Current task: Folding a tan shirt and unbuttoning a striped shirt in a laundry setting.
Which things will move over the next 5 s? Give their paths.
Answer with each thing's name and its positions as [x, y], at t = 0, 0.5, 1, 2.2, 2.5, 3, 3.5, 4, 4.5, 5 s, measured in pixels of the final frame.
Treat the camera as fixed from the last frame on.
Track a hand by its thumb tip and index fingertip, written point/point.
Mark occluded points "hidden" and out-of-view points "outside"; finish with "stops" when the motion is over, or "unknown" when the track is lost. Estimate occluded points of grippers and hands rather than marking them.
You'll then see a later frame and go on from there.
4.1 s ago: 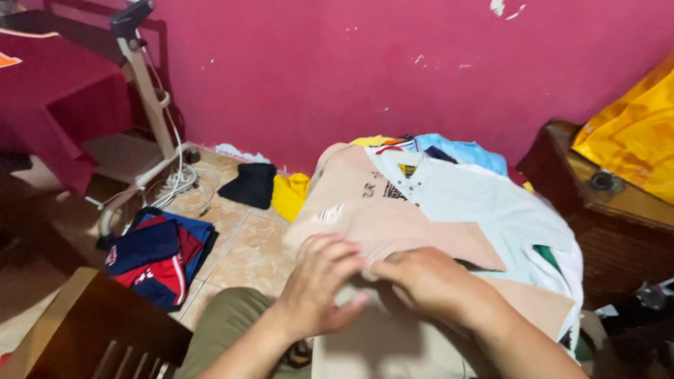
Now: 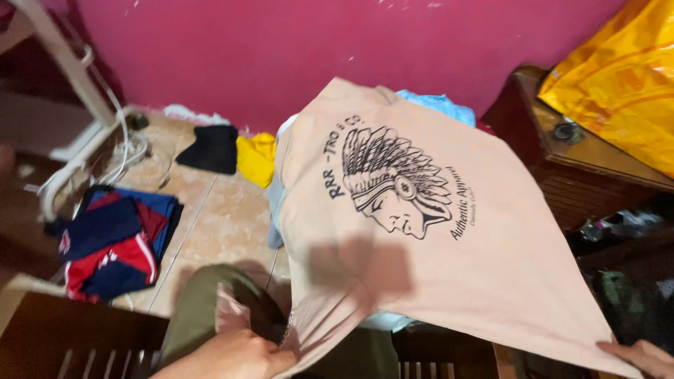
tan printed long-sleeve shirt: [421, 216] [417, 232] [417, 177] [414, 191] [416, 188] [417, 188] [413, 197] [403, 185] [388, 174] [377, 164]
left hand: [273, 369]/[284, 349] outside [342, 71]/[325, 58] [300, 203]/[291, 217] [326, 169]/[321, 177] [324, 168]/[320, 145] [400, 251]/[400, 226] [347, 225]/[344, 195] [364, 213]/[358, 188] [366, 214]/[367, 188]

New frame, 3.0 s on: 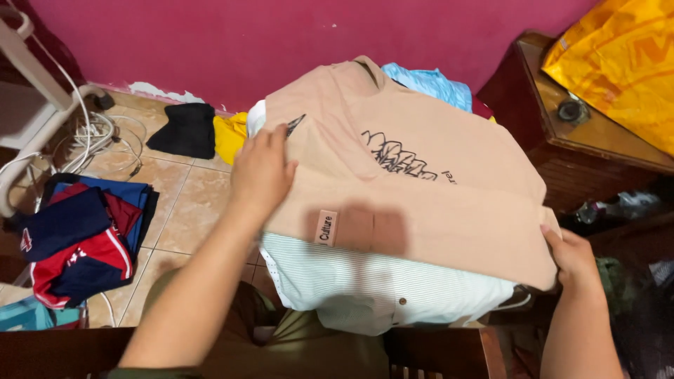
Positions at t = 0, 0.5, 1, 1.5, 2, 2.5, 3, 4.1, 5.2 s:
tan printed long-sleeve shirt: [405, 177] [401, 186] [388, 178] [370, 166] [360, 152] [360, 151] [383, 179] [401, 189] [397, 185]
left hand: [296, 160]/[291, 132] [384, 254]/[385, 224] [324, 226]/[320, 191] [343, 214]/[336, 184] [345, 213]/[347, 181] [347, 215]/[348, 178] [347, 213]/[343, 186] [324, 196]/[330, 163] [244, 227]/[261, 206]
right hand: [544, 225]/[544, 228] [556, 255]/[553, 261] [475, 210]/[470, 195] [359, 161]/[353, 166] [310, 71]/[335, 69] outside [651, 81]/[646, 73] [581, 229]/[603, 202] [544, 254]/[558, 240]

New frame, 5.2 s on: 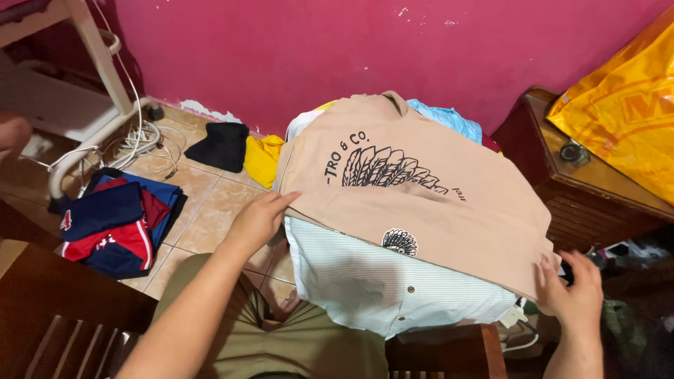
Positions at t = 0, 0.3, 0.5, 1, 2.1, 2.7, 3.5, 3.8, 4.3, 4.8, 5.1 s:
tan printed long-sleeve shirt: [416, 189] [416, 188] [414, 187] [405, 178] [411, 182] [412, 190] [413, 190] [415, 191] [417, 192] [412, 188] [411, 191]
left hand: [280, 210]/[298, 195] [275, 213]/[274, 198] [291, 217]/[298, 193] [288, 208]/[301, 205] [282, 209]/[299, 203] [286, 217]/[293, 193] [382, 223]/[378, 194] [382, 222]/[377, 194] [381, 224]/[377, 197] [443, 235]/[434, 206] [440, 234]/[433, 204]
right hand: [545, 265]/[558, 255] [459, 224]/[458, 209] [418, 187]/[420, 190] [414, 176]/[417, 182] [442, 186]/[443, 183] [383, 198]/[382, 171] [417, 191]/[424, 172] [451, 204]/[460, 185] [492, 210]/[519, 201] [494, 212]/[520, 201] [488, 221]/[514, 196]

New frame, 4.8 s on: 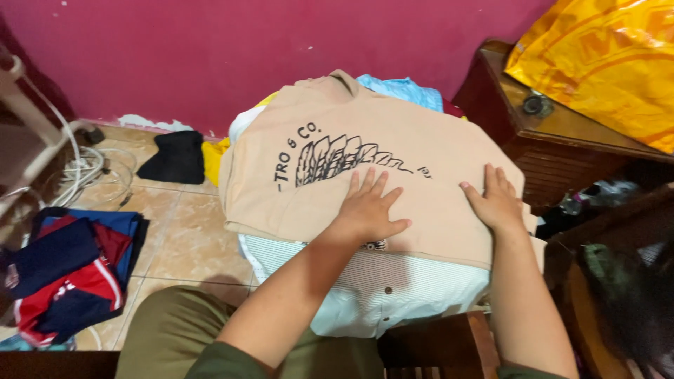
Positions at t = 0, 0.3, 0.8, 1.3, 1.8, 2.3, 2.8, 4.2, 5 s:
tan printed long-sleeve shirt: [374, 174] [372, 178] [369, 174] [370, 170] [355, 168] [342, 149] [343, 153] [335, 134] [343, 156]
left hand: [411, 222]/[399, 190] [408, 222]/[398, 189] [404, 210]/[398, 185] [375, 209]/[376, 183] [334, 177]/[327, 148] [334, 174]/[333, 149] [324, 172]/[325, 149] [325, 166]/[329, 150] [326, 173]/[329, 153]
right hand: [463, 183]/[488, 166] [457, 198]/[481, 165] [434, 205]/[441, 171] [414, 211]/[411, 188] [388, 164]/[398, 168] [321, 70]/[333, 67] [379, 54]/[381, 53] [368, 23]/[370, 15] unknown

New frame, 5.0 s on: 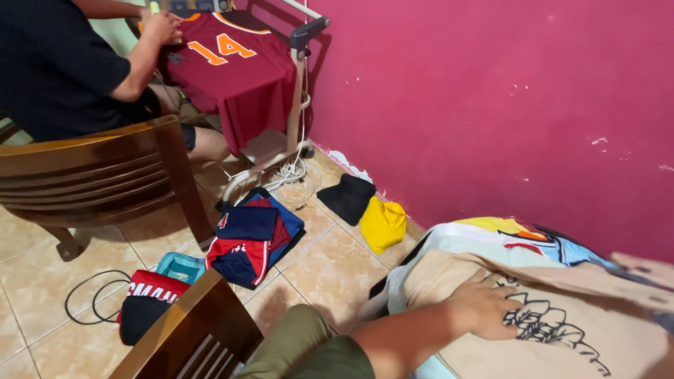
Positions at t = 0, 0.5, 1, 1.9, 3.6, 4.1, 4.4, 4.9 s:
tan printed long-sleeve shirt: [542, 321] [575, 373] [572, 372] [578, 369] [548, 352] [607, 377] outside outside
left hand: [518, 329]/[523, 304] [520, 329]/[516, 305] [535, 332]/[518, 308] [548, 347]/[558, 313] unknown

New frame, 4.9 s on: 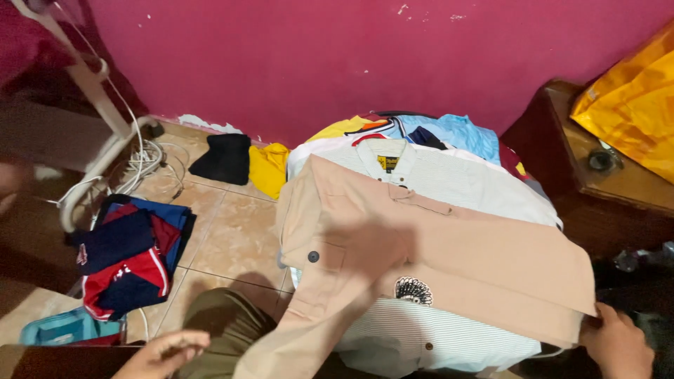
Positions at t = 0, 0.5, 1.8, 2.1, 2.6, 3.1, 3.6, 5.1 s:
tan printed long-sleeve shirt: [421, 253] [424, 243] [425, 245] [424, 245] [419, 247] [416, 244] [424, 249] [406, 265]
left hand: [195, 350]/[211, 334] [373, 209]/[374, 180] [319, 192]/[316, 165] [312, 203]/[321, 191] [381, 213]/[378, 183] [376, 224]/[370, 189] [332, 228]/[336, 201] outside
right hand: [596, 324]/[597, 301] [487, 241]/[493, 216] [511, 242]/[524, 223] [511, 242]/[525, 223] [511, 246]/[522, 226] [426, 236]/[445, 206] [501, 243]/[513, 224] [504, 249]/[517, 247]

